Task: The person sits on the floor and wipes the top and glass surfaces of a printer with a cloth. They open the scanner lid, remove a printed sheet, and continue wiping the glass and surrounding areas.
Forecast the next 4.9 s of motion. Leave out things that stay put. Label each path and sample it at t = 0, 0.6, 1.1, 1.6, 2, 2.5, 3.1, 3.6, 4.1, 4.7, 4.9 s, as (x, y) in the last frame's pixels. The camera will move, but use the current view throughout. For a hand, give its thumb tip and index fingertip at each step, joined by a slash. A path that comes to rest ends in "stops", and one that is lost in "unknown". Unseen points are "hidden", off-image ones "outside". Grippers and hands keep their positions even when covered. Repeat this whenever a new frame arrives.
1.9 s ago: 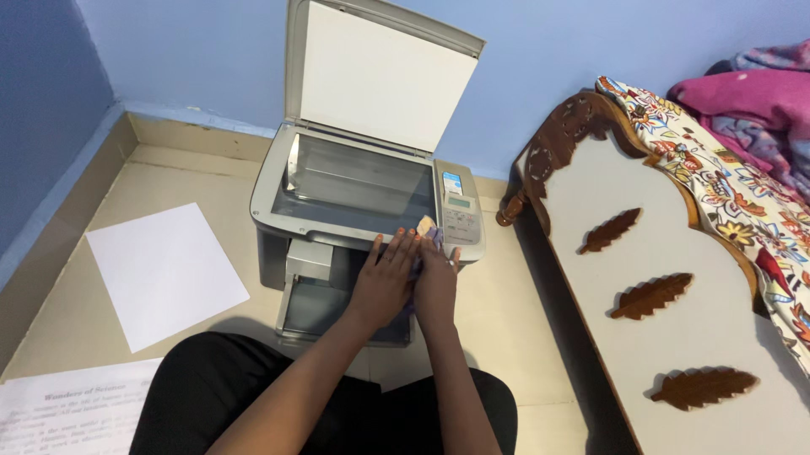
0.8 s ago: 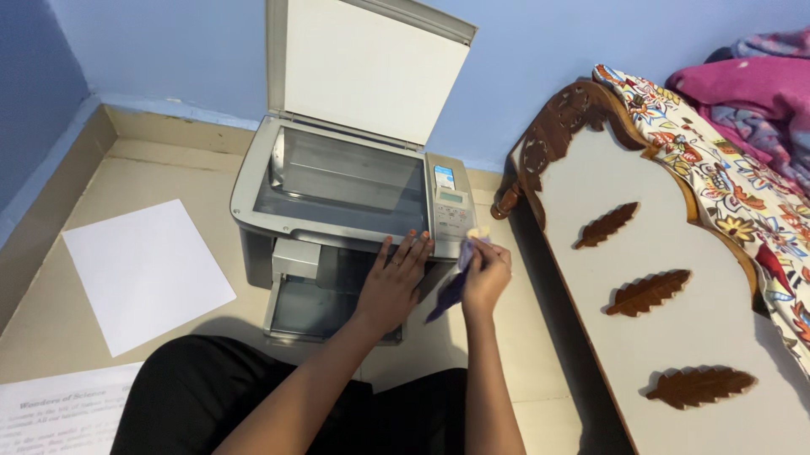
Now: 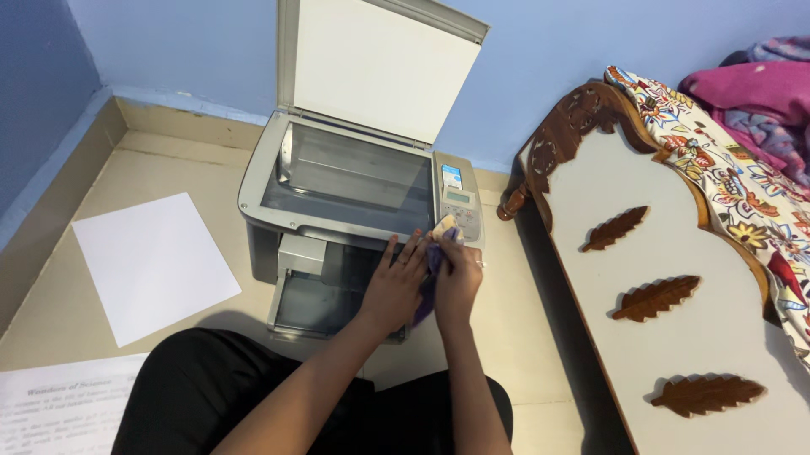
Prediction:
purple and beige cleaning cloth: (438, 248) (455, 232) (442, 231) (457, 234) (460, 232) (458, 222) (442, 292) (446, 296) (447, 299) (462, 283) (457, 284)
left hand: (417, 296)/(426, 252) (420, 297)/(431, 245) (427, 291)/(431, 241) (424, 298)/(430, 242) (421, 299)/(430, 242) (424, 295)/(430, 240) (422, 296)/(432, 242) (417, 296)/(430, 243) (414, 291)/(432, 243) (425, 298)/(432, 245) (438, 283)/(441, 236)
right hand: (448, 259)/(444, 243) (453, 254)/(450, 234) (446, 248)/(445, 226) (459, 256)/(452, 236) (461, 251)/(455, 232) (462, 240)/(455, 224) (456, 233)/(445, 213) (459, 230)/(458, 219) (467, 244)/(465, 228) (484, 230)/(475, 211) (480, 250)/(472, 225)

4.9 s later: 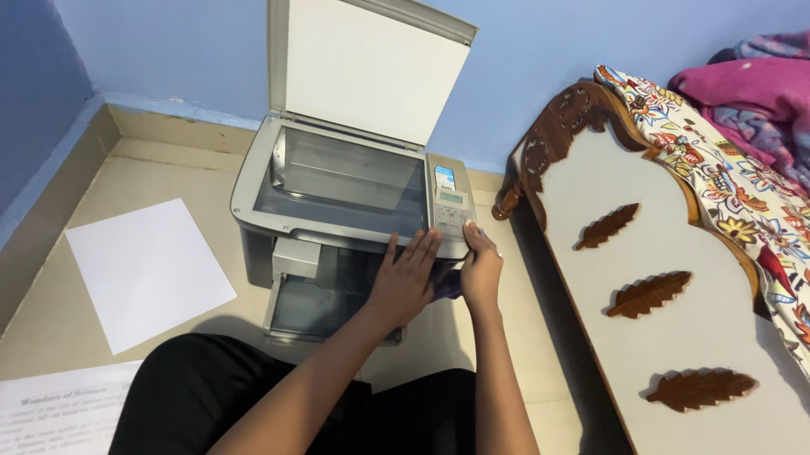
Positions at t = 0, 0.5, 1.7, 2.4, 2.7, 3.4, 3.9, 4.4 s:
purple and beige cleaning cloth: (452, 283) (457, 272) (443, 289) (419, 284) (422, 281) (359, 192) (309, 193) (272, 184)
left hand: (432, 282)/(435, 235) (442, 283)/(442, 228) (428, 291)/(439, 236) (325, 255)/(355, 216) (328, 251)/(355, 216) (283, 238)/(277, 203) (262, 211)/(238, 177) (268, 208)/(253, 177)
right hand: (475, 248)/(466, 224) (480, 212)/(468, 192) (467, 268)/(462, 237) (438, 270)/(436, 242) (441, 267)/(439, 240) (411, 170)/(407, 161) (314, 193)/(340, 169) (279, 176)/(261, 156)

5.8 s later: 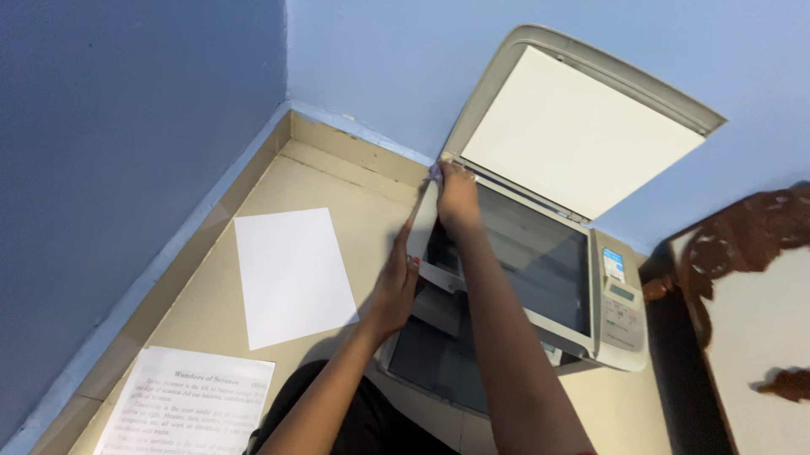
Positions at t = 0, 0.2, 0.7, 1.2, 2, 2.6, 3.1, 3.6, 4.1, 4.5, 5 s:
purple and beige cleaning cloth: (439, 169) (437, 189) (418, 252) (443, 271) (460, 290) (548, 330) (411, 267) (456, 298) (554, 351) (562, 325) (564, 274)
left hand: (413, 261)/(405, 223) (412, 258)/(407, 223) (413, 256)/(406, 216) (385, 230)/(408, 210) (408, 248)/(406, 212) (401, 247)/(403, 213) (395, 247)/(400, 213) (398, 247)/(401, 215) (395, 251)/(399, 217) (397, 249)/(401, 216) (411, 219)/(414, 186)
right hand: (443, 177)/(440, 160) (447, 199)/(439, 175) (425, 264)/(418, 245) (455, 284)/(453, 257) (466, 296)/(462, 278) (553, 336)/(553, 318) (417, 270)/(414, 252) (464, 303)/(459, 280) (559, 369)/(556, 338) (573, 337)/(573, 319) (571, 286)/(571, 276)

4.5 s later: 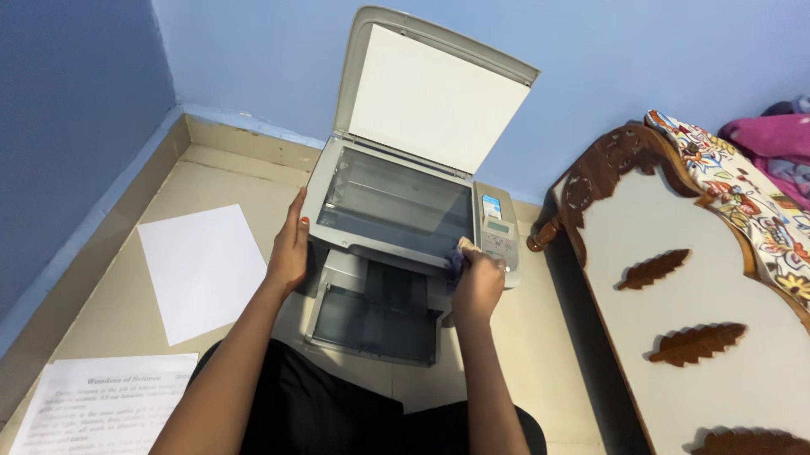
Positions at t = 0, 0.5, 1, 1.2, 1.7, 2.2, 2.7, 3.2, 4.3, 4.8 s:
purple and beige cleaning cloth: (459, 254) (461, 215) (456, 186) (449, 185) (355, 161) (337, 160) (333, 150) (328, 163) (341, 168) (334, 212)
left hand: (305, 216)/(303, 187) (319, 193)/(317, 165) (323, 183)/(322, 157) (324, 182)/(321, 157) (325, 180)/(320, 153) (326, 182)/(321, 154) (327, 182)/(312, 157) (321, 184)/(311, 161) (319, 187)/(315, 165) (326, 196)/(321, 174)
right hand: (469, 261)/(467, 247) (468, 224)/(467, 216) (465, 194)/(467, 176) (458, 188)/(456, 173) (368, 159)/(360, 147) (343, 158)/(334, 148) (339, 146)/(329, 136) (336, 162)/(327, 150) (346, 164)/(338, 153) (337, 210)/(327, 196)

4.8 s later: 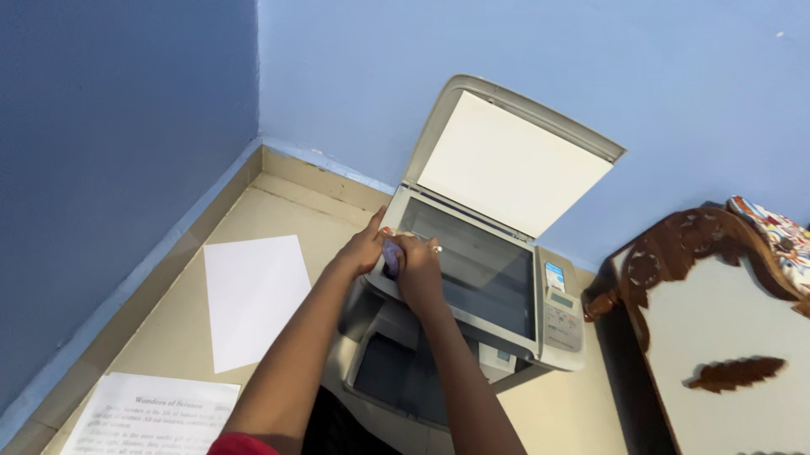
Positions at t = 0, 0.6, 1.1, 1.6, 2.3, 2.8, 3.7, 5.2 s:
purple and beige cleaning cloth: (394, 254) (382, 266) (388, 203) (392, 195) (375, 263) (462, 306) (431, 291) (502, 329)
left hand: (384, 233)/(381, 210) (371, 232)/(380, 219) (372, 234)/(379, 220) (362, 233)/(378, 223) (363, 232)/(370, 218) (421, 313)/(417, 273) (393, 326)/(406, 284) (435, 366)/(439, 311)
right hand: (397, 252)/(389, 237) (385, 271)/(379, 253) (394, 204)/(383, 193) (402, 202)/(388, 187) (373, 278)/(369, 263) (465, 330)/(453, 307) (428, 315)/(422, 292) (497, 349)/(497, 332)

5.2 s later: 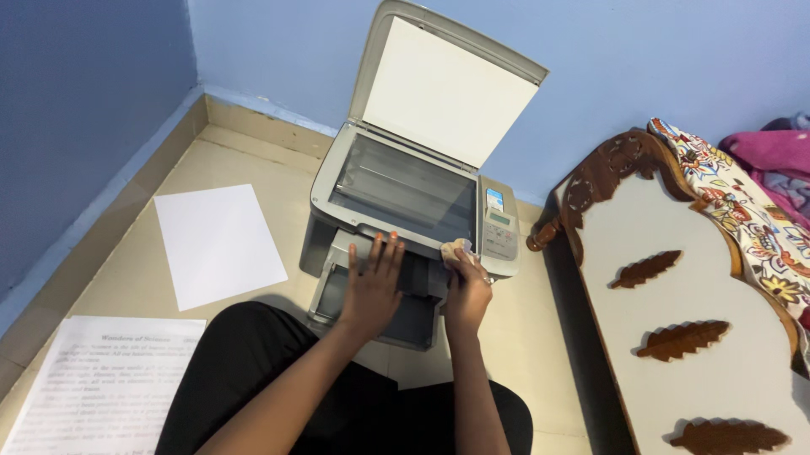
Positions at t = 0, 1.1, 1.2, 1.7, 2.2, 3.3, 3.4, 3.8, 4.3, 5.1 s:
purple and beige cleaning cloth: (457, 254) (458, 235) (452, 229) (451, 186) (445, 175) (344, 157) (341, 166) (344, 196) (356, 207) (359, 163)
left hand: (400, 294)/(399, 244) (345, 205)/(329, 171) (343, 198)/(327, 165) (345, 185)/(327, 156) (347, 175)/(327, 153) (334, 181)/(306, 135) (332, 179)/(305, 133) (333, 177)/(315, 141) (338, 181)/(338, 159) (339, 183)/(335, 155)
right hand: (454, 272)/(453, 257) (441, 242)/(457, 229) (435, 232)/(457, 222) (434, 181)/(460, 177) (427, 167)/(451, 164) (350, 158)/(333, 142) (347, 165)/(329, 151) (336, 210)/(334, 208) (341, 202)/(344, 195) (358, 148)/(359, 143)

